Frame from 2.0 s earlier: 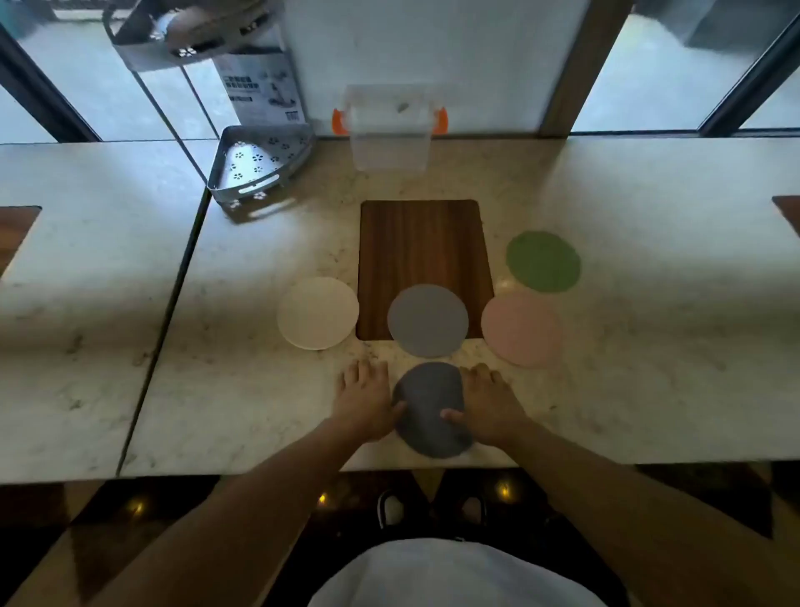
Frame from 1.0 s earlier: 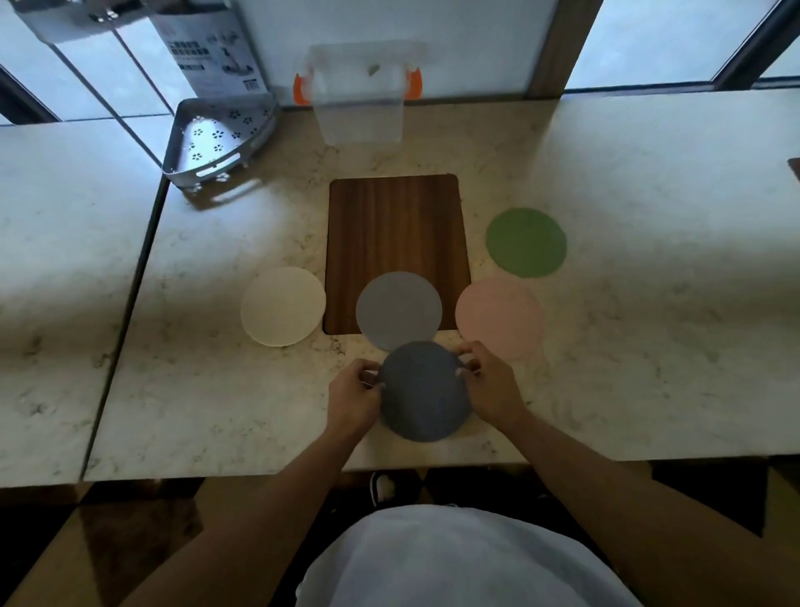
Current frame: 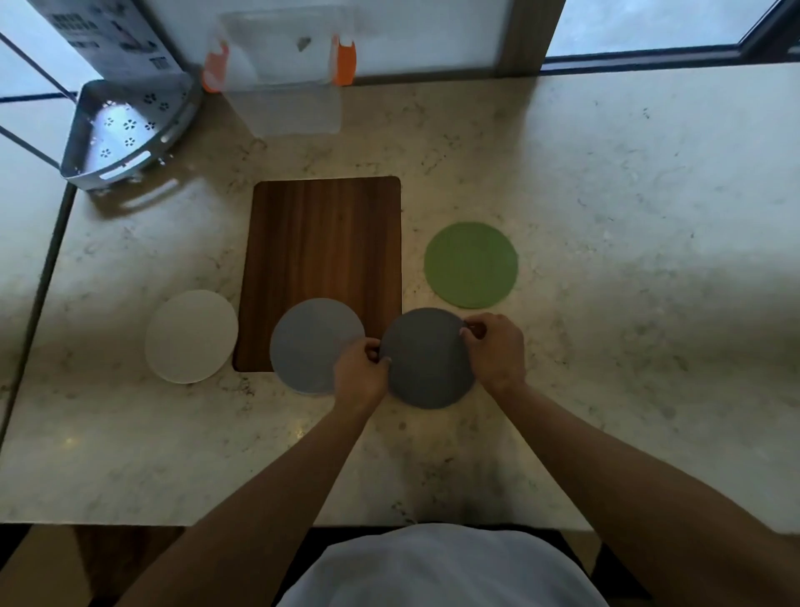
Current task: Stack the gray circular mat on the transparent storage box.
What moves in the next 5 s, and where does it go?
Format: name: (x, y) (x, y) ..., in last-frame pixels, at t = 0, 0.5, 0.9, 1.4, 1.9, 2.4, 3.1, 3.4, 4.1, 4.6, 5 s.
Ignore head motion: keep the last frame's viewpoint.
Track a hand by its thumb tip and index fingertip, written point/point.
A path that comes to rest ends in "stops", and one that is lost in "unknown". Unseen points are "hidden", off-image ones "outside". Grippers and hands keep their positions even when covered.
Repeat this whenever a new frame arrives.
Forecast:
dark gray round mat: (429, 358) (428, 357) (435, 344) (471, 265) (470, 260) (473, 262) (454, 276) (378, 300) (307, 344) stops
left hand: (388, 357)/(382, 346) (387, 351)/(380, 345) (397, 329)/(394, 321) (430, 255)/(426, 250) (430, 249)/(424, 243) (432, 250)/(430, 251) (409, 261)/(409, 257) (337, 290)/(333, 285) (269, 336)/(265, 328) (265, 337)/(268, 347) (264, 336)/(270, 342)
right hand: (462, 327)/(465, 322) (471, 336)/(473, 337) (481, 323)/(483, 320) (516, 250)/(517, 248) (515, 247)/(515, 245) (516, 255)/(516, 264) (498, 263)/(498, 263) (424, 283)/(424, 284) (354, 326)/(362, 323) (358, 329)/(363, 339) (362, 330)/(365, 344)

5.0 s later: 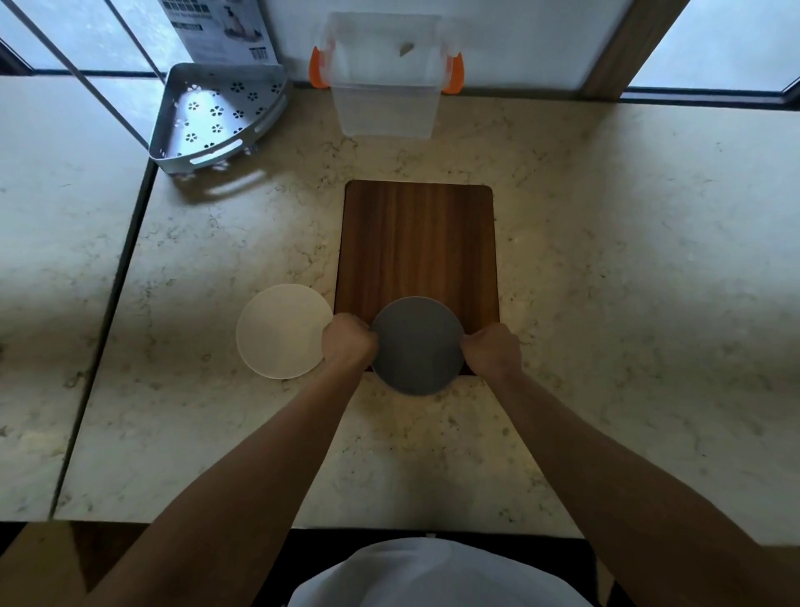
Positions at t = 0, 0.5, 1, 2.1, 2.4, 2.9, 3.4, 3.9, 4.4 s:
dark gray round mat: (418, 345) (397, 344) (259, 328) (256, 325) (257, 324) (256, 326) (294, 273) (386, 133) outside
left hand: (366, 335)/(374, 342) (356, 331)/(355, 326) (241, 322)/(241, 320) (234, 324)/(242, 323) (237, 330)/(246, 337) (237, 310)/(245, 325) (276, 266)/(279, 281) (350, 147)/(349, 151) (339, 4)/outside
right hand: (464, 335)/(468, 349) (439, 323)/(442, 330) (331, 301)/(332, 310) (325, 311)/(332, 326) (327, 312)/(333, 325) (318, 313)/(324, 323) (356, 266)/(355, 271) (428, 145)/(431, 146) outside

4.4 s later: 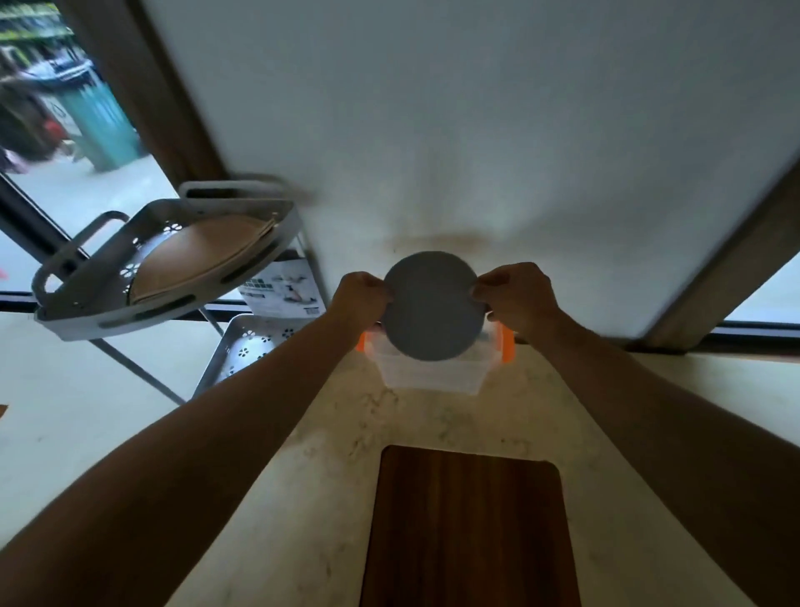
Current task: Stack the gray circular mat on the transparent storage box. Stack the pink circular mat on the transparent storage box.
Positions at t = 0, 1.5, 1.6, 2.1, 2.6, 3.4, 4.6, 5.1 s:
pink round mats with hanging loops: (200, 255) (200, 255) (200, 255) (200, 255) (200, 255) (200, 255) (204, 242) (167, 169)
left hand: (389, 301)/(390, 293) (390, 305)/(390, 300) (389, 305)/(390, 300) (393, 304)/(390, 299) (392, 306)/(384, 296) (152, 339)/(150, 317) (167, 281)/(174, 281) (117, 248)/(107, 228)
right hand: (475, 292)/(472, 291) (469, 305)/(472, 307) (469, 307)/(472, 308) (470, 310)/(477, 312) (464, 313)/(471, 298) (293, 336)/(311, 321) (208, 238)/(206, 258) (94, 141)/(122, 173)

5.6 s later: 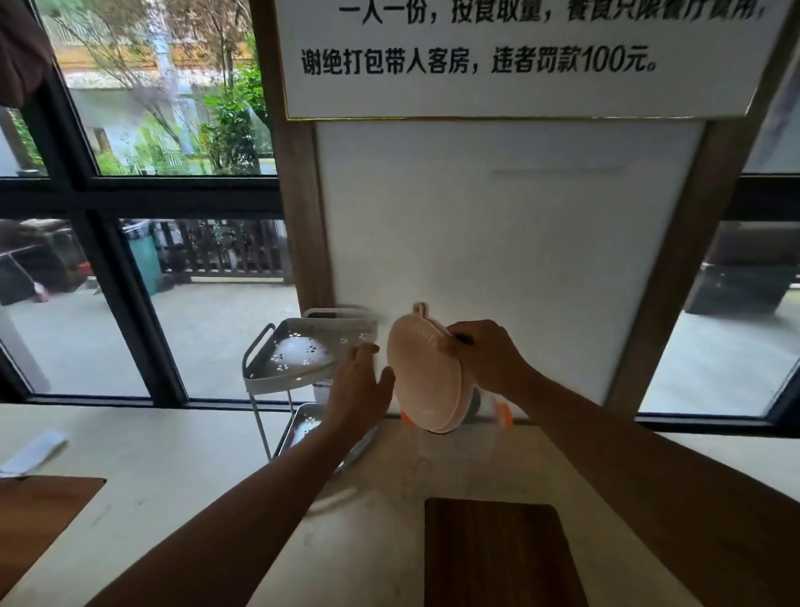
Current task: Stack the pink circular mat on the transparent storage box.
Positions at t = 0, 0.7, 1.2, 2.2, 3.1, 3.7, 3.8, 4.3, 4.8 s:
pink round mats with hanging loops: (429, 372) (486, 424) (467, 390) (454, 398) stops
left hand: (391, 367)/(379, 350) (441, 397)/(446, 395) (435, 370)/(440, 368) (431, 381)/(433, 376) (443, 378)/(445, 370) (442, 378)/(444, 371) (442, 379)/(443, 372) (439, 389)/(437, 375) (438, 385)/(439, 377)
right hand: (439, 338)/(444, 357) (512, 384)/(504, 389) (497, 361)/(494, 364) (474, 380)/(474, 377) (462, 383)/(464, 374) (462, 376)/(467, 369) (464, 378)/(468, 370) (468, 386)/(470, 379) (470, 384)/(471, 377)

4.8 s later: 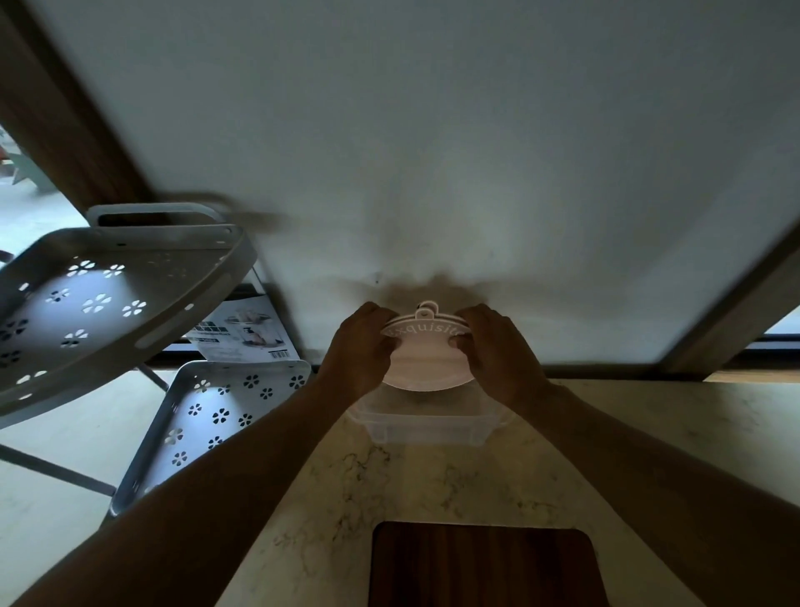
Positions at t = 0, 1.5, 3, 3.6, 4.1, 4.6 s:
pink round mats with hanging loops: (428, 353) (427, 359) (429, 362) (431, 361) (428, 364) (429, 369)
left hand: (397, 338)/(398, 325) (399, 336)/(399, 327) (411, 325)/(413, 315) stops
right hand: (455, 335)/(458, 320) (454, 336)/(459, 327) (447, 327)/(453, 315) (448, 320)/(454, 320) (446, 324)/(450, 315) (452, 326)/(452, 313)

